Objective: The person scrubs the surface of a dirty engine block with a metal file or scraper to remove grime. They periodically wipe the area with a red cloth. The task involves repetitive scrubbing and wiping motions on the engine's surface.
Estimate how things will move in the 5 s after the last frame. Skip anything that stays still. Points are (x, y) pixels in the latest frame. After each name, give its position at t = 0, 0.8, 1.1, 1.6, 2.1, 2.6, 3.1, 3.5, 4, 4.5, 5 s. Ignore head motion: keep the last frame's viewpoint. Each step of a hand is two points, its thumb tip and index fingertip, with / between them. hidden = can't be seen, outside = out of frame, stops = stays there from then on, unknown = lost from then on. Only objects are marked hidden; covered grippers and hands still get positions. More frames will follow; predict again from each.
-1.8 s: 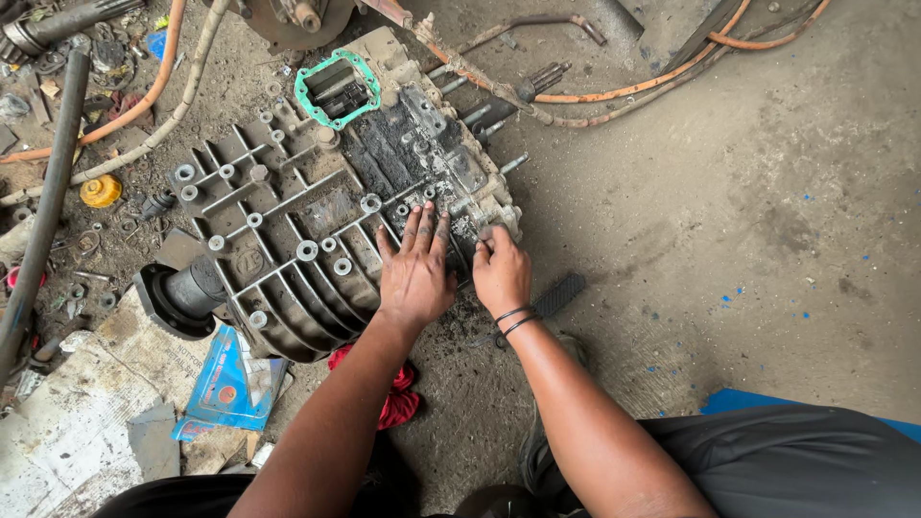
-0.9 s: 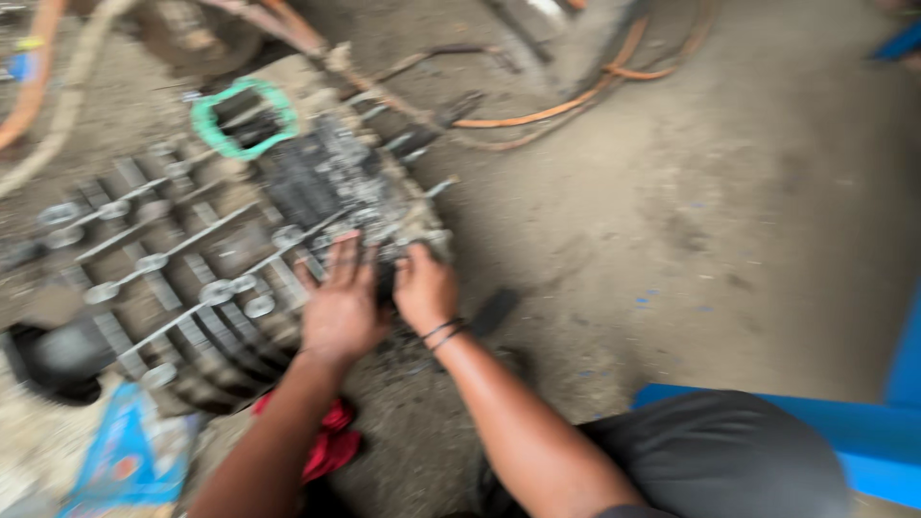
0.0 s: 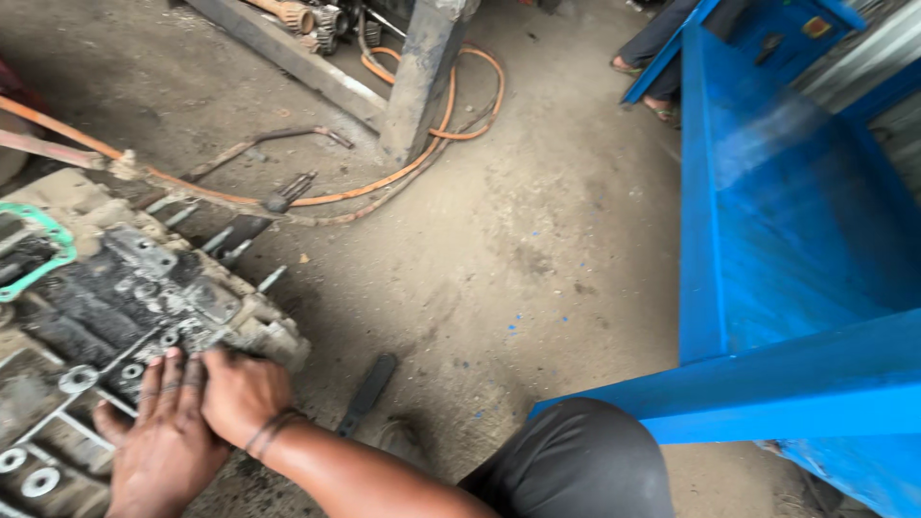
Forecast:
red cloth: outside outside outside outside outside outside outside outside outside (222, 516) (17, 462)
thin metal scraper: hidden (224, 380) (221, 374) (240, 361) (236, 359) hidden hidden hidden hidden hidden hidden
left hand: (222, 427)/(191, 357) (225, 435)/(186, 371) (210, 459)/(182, 378) (212, 455)/(189, 377) (215, 450)/(199, 380) (227, 466)/(223, 405) outside/(257, 508) outside (250, 480)/(247, 459) (226, 515)/(219, 509) outside/(11, 359)
right hand: (218, 374)/(215, 367) (229, 381)/(235, 378) (223, 380)/(233, 372) (244, 371)/(251, 366) (236, 366)/(253, 364) (300, 438)/(300, 420) (210, 504)/(214, 497) (287, 478)/(296, 469) (256, 495)/(234, 517) (263, 443)/(256, 455) (282, 417)/(290, 408)

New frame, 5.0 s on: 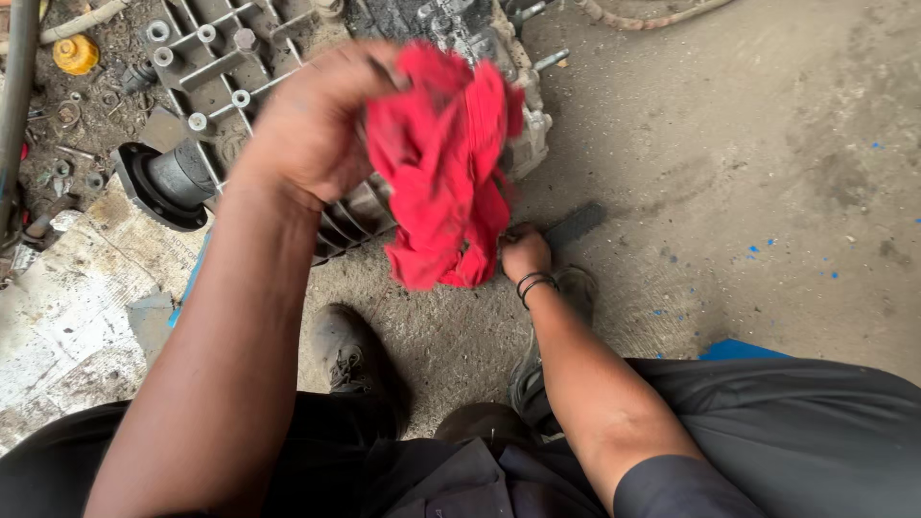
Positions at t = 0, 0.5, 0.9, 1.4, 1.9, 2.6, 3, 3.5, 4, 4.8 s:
red cloth: (443, 161) (318, 151) (455, 143) (457, 195) (448, 285) (429, 288) (429, 318) stops
thin metal scraper: hidden hidden hidden hidden hidden hidden hidden (448, 221) (464, 171) (468, 186)
dark flat metal file: (570, 227) (570, 227) (561, 243) stops
left hand: (394, 80)/(415, 71) (207, 25)/(225, 22) (423, 115)/(402, 124) (444, 173)/(424, 185) (473, 261)/(464, 252) (445, 272)/(445, 269) (458, 247)/(447, 242) (454, 222)/(440, 223) (453, 159)/(438, 173) (479, 192)/(425, 129)
right hand: (502, 236)/(509, 233) (462, 301)/(465, 304) (472, 294)/(477, 301) (480, 298)/(482, 307) (465, 299)/(473, 294) (503, 244)/(495, 250) (464, 265)/(457, 261) (443, 256)/(445, 262) (483, 206)/(489, 219) (481, 214)/(484, 214)

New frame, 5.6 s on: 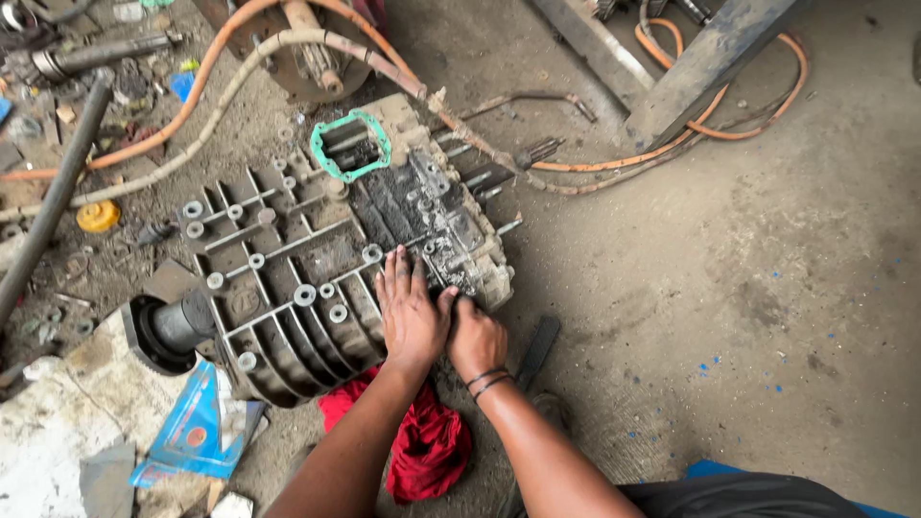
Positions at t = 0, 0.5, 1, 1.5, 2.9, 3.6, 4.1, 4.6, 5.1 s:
thin metal scraper: (443, 285) (455, 304) (454, 302) (454, 302) (454, 308) (466, 301) (460, 315) (459, 318) (452, 318)
left hand: (448, 291)/(413, 259) (453, 301)/(415, 259) (464, 302)/(413, 249) (465, 301)/(418, 249) (464, 304)/(419, 250) (457, 287)/(424, 255) (466, 319)/(423, 257) stops
right hand: (462, 315)/(462, 312) (464, 315)/(465, 328) (466, 312)/(472, 322) (462, 310)/(465, 324) (461, 316)/(466, 333) (468, 298)/(466, 316) (467, 321)/(471, 342) (467, 322)/(483, 341) (459, 325)/(468, 343)

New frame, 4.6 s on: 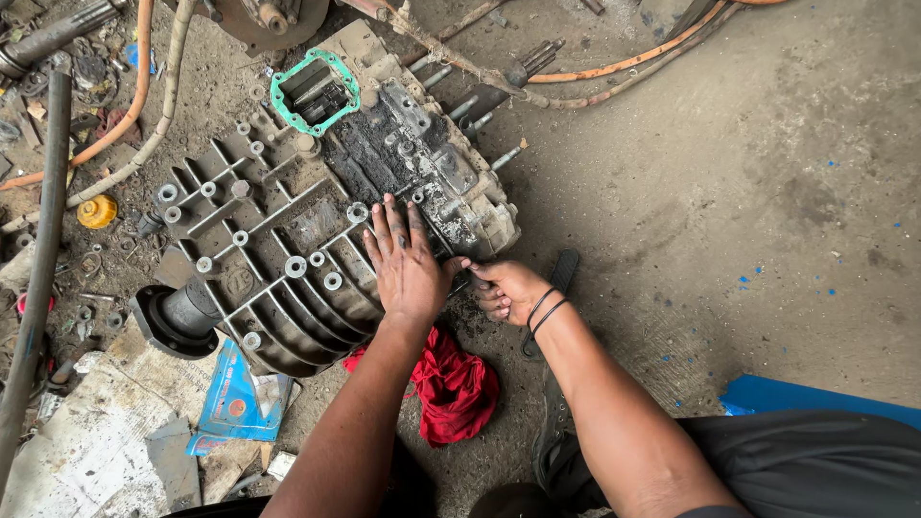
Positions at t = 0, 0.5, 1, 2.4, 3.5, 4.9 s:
thin metal scraper: (463, 263) (457, 263) (463, 270) (440, 252) (446, 250) (457, 260)
right hand: (474, 266)/(493, 286) (465, 270)/(476, 289) (468, 271)/(481, 293) (452, 258)/(436, 281) (465, 262)/(484, 283) (468, 266)/(479, 291)

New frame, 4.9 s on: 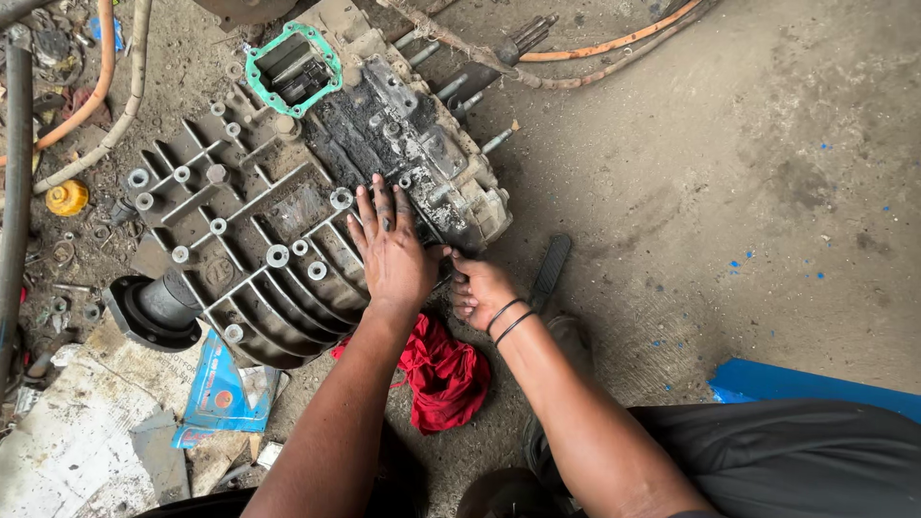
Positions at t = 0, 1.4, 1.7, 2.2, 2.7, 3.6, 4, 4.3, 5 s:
thin metal scraper: (443, 245) (455, 244) (459, 243) (463, 246) (466, 238) (468, 233) (464, 228) (478, 225) (472, 236)
left hand: (445, 251)/(391, 186) (456, 258)/(393, 189) (458, 256)/(392, 189) (457, 257)/(390, 187) (457, 235)/(393, 179) (444, 226)/(396, 182) stops
right hand: (454, 250)/(466, 276) (462, 250)/(466, 264) (466, 248)/(467, 260) (469, 255)/(472, 269) (463, 239)/(469, 257) (469, 245)/(476, 247) (469, 238)/(474, 245) (482, 231)/(486, 237) (478, 239)/(482, 248)

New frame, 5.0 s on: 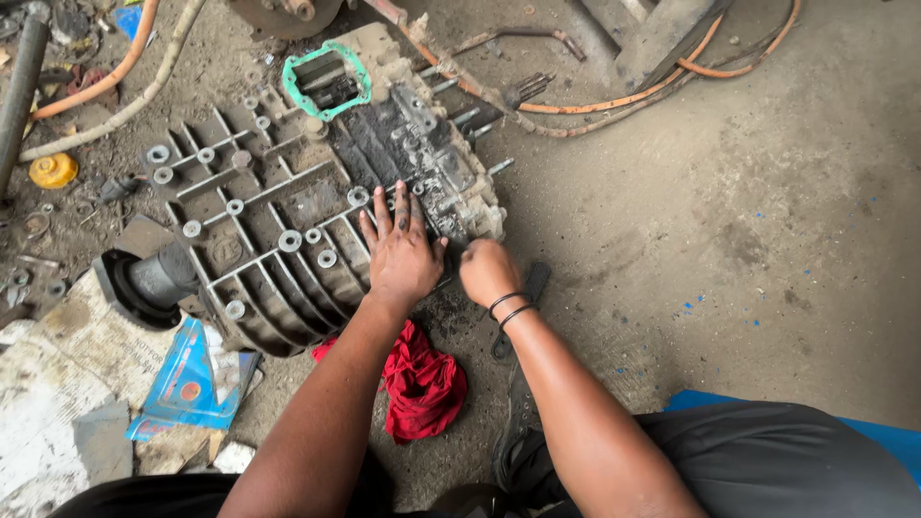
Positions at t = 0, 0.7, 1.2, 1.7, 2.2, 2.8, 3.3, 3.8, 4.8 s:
thin metal scraper: (460, 252) (457, 264) (464, 236) (460, 255) (461, 262) (463, 262) (454, 249) (439, 253) (436, 265)
left hand: (446, 236)/(408, 189) (442, 236)/(409, 193) (441, 235)/(405, 187) (440, 231)/(406, 186) (440, 234)/(406, 187) (439, 239)/(404, 191) (438, 238)/(404, 189) (422, 252)/(401, 188) (433, 251)/(407, 189)
right hand: (466, 254)/(467, 263) (457, 281)/(462, 284) (472, 237)/(474, 240) (471, 268)/(471, 269) (475, 276)/(474, 276) (472, 271)/(475, 269) (467, 261)/(467, 257) (451, 273)/(454, 281) (449, 280)/(452, 293)

